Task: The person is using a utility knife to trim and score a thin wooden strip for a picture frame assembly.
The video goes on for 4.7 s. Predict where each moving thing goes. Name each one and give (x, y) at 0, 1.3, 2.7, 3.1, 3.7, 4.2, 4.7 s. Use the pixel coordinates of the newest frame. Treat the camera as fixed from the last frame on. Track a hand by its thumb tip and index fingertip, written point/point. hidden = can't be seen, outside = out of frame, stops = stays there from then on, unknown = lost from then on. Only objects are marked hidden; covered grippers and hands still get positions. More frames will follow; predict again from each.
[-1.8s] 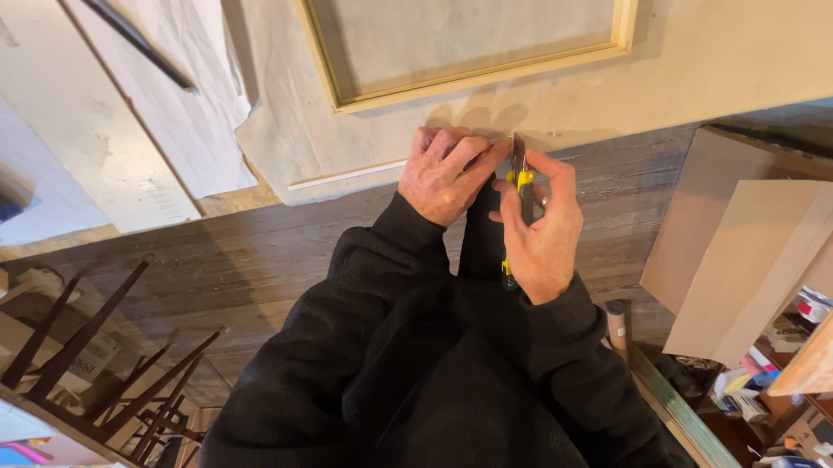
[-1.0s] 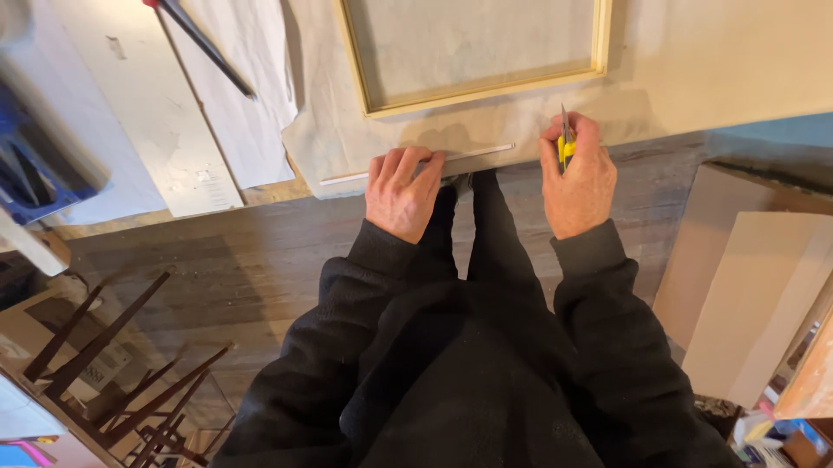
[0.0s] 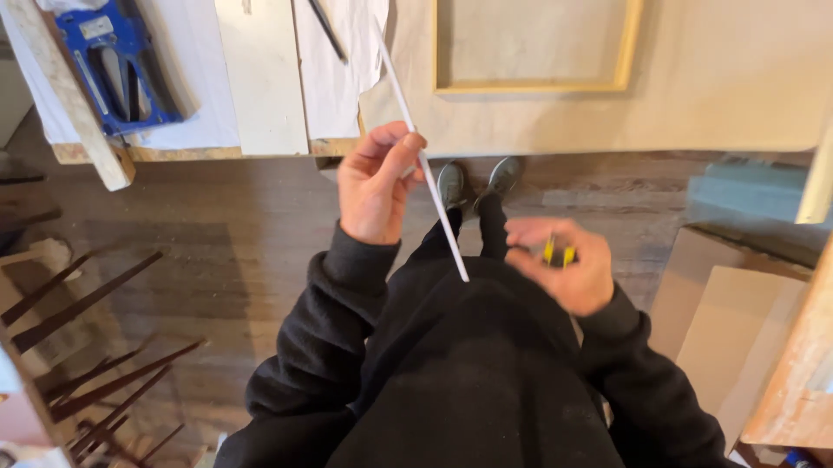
yellow and black utility knife: (560, 254) (596, 328) (667, 325) (660, 325) (651, 295) (634, 278) (629, 233)
thin pale wooden strip: (420, 153) (491, 261) (495, 273) (481, 273) (463, 289) (460, 290) (494, 178)
left hand: (411, 138)/(410, 132) (538, 312)/(545, 305) (563, 370)/(576, 356) (577, 376)/(589, 365) (604, 395)/(638, 388) (614, 381)/(648, 373) (595, 223)/(618, 201)
right hand: (498, 256)/(519, 238) (542, 318)/(577, 310) (551, 323)/(594, 329) (560, 322)/(605, 330) (588, 361)/(604, 333) (585, 324)/(605, 320) (602, 216)/(607, 218)

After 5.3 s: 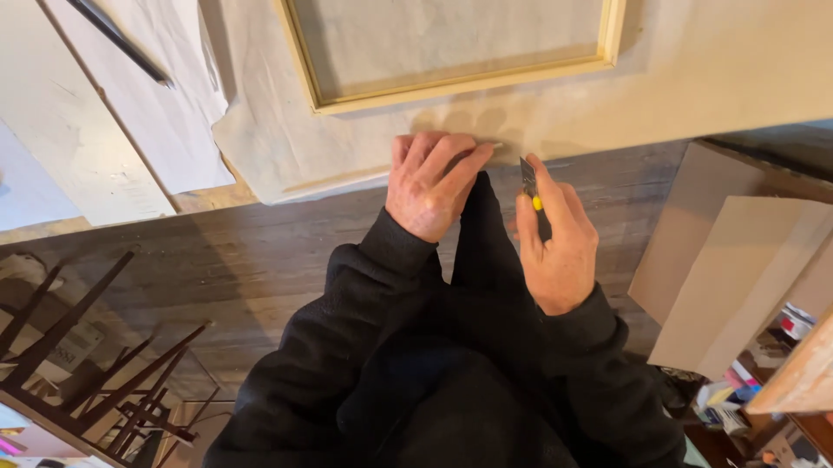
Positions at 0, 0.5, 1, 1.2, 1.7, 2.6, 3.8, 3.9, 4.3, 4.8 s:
yellow and black utility knife: (538, 208) (529, 204) (515, 201) (512, 201) (508, 202) (505, 195) (502, 195) (503, 194) (514, 207) (505, 197)
right hand: (526, 197)/(534, 158) (516, 198)/(535, 163) (504, 193)/(514, 160) (500, 192)/(509, 160) (497, 193)/(505, 160) (498, 191)/(505, 159) (497, 190)/(502, 156) (498, 189)/(504, 155) (506, 204)/(518, 169) (496, 190)/(506, 158)

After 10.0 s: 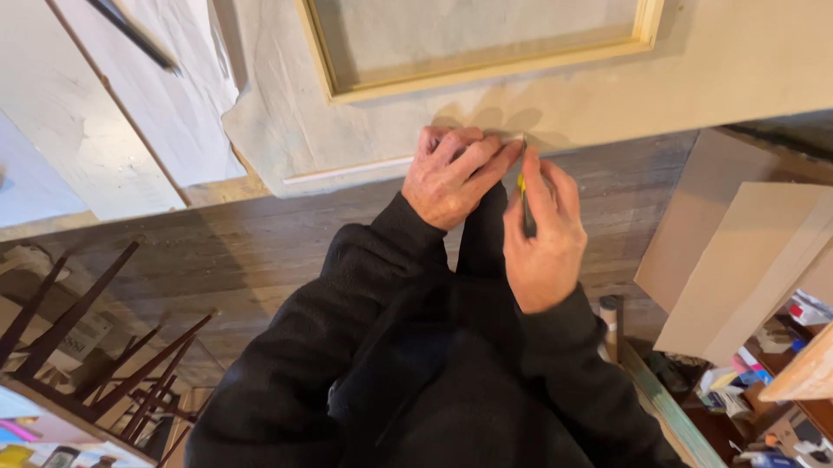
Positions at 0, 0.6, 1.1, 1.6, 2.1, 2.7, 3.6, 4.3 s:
yellow and black utility knife: (523, 192) (527, 190) (535, 190) (529, 198) (538, 210) (532, 191) (526, 197) (562, 146)
thin pale wooden strip: (405, 160) (399, 158) (401, 157) (404, 158) (406, 159) (403, 156) (401, 160) (391, 171)
left hand: (503, 159)/(520, 144) (501, 162)/(521, 142) (500, 159)/(525, 137) (501, 159)/(526, 138) (500, 153)/(525, 140) (502, 152)/(527, 141) (498, 159)/(524, 138) (482, 169)/(501, 153)
right hand: (516, 189)/(525, 152) (522, 186)/(524, 148) (526, 186)/(532, 143) (519, 194)/(530, 153) (528, 205)/(534, 162) (520, 186)/(534, 146) (519, 194)/(528, 151) (535, 123)/(556, 93)

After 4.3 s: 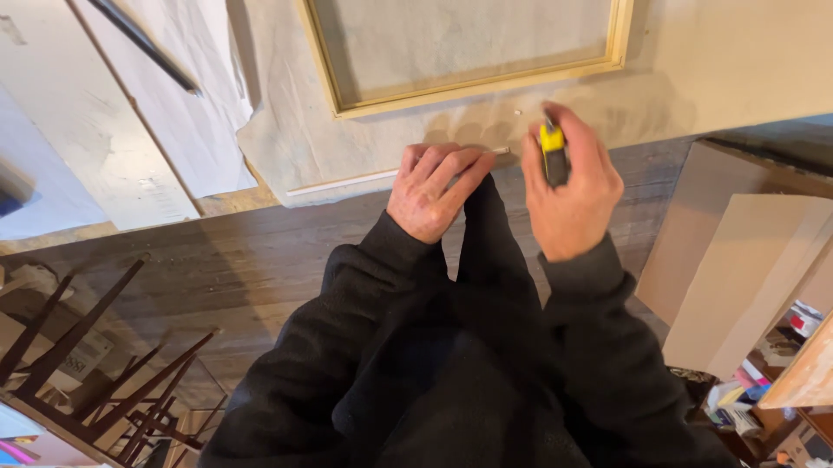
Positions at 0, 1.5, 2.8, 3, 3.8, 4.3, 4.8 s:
yellow and black utility knife: (553, 149) (483, 365) (610, 115) (636, 120) (282, 253) (205, 224) (209, 215)
thin pale wooden strip: (398, 172) (313, 270) (453, 116) (480, 131) stops
left hand: (482, 169)/(498, 156) (241, 333)/(246, 320) (435, 177)/(430, 144) (442, 176)/(432, 141) (237, 246)/(222, 223) (208, 211)/(190, 185) (209, 208)/(186, 177)
right hand: (529, 130)/(548, 102) (409, 355)/(440, 340) (562, 113)/(586, 99) (579, 117)/(602, 96) (272, 249)/(270, 205) (205, 217)/(182, 178) (207, 210)/(189, 174)

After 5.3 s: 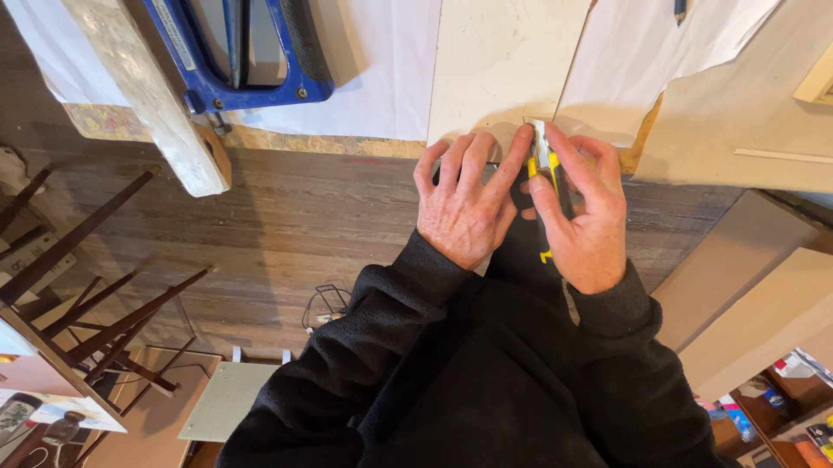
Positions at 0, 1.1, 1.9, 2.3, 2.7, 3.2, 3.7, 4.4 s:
yellow and black utility knife: (545, 185) (549, 179) (537, 179) (542, 183) (678, 249) outside outside outside
small white piece of tape: (527, 120) (527, 120) (506, 120) (502, 123) (634, 179) (798, 199) (788, 174) (777, 170)
left hand: (506, 175)/(533, 127) (509, 177)/(534, 125) (492, 175)/(513, 124) (492, 182)/(510, 137) (548, 212)/(555, 172) (765, 247)/(811, 207) (787, 233)/(826, 194) (769, 223)/(823, 181)
right hand: (534, 178)/(546, 124) (535, 174)/(550, 117) (522, 182)/(531, 123) (530, 187)/(539, 128) (669, 245)/(695, 194) (830, 266)/outside (832, 244)/outside (822, 238)/outside

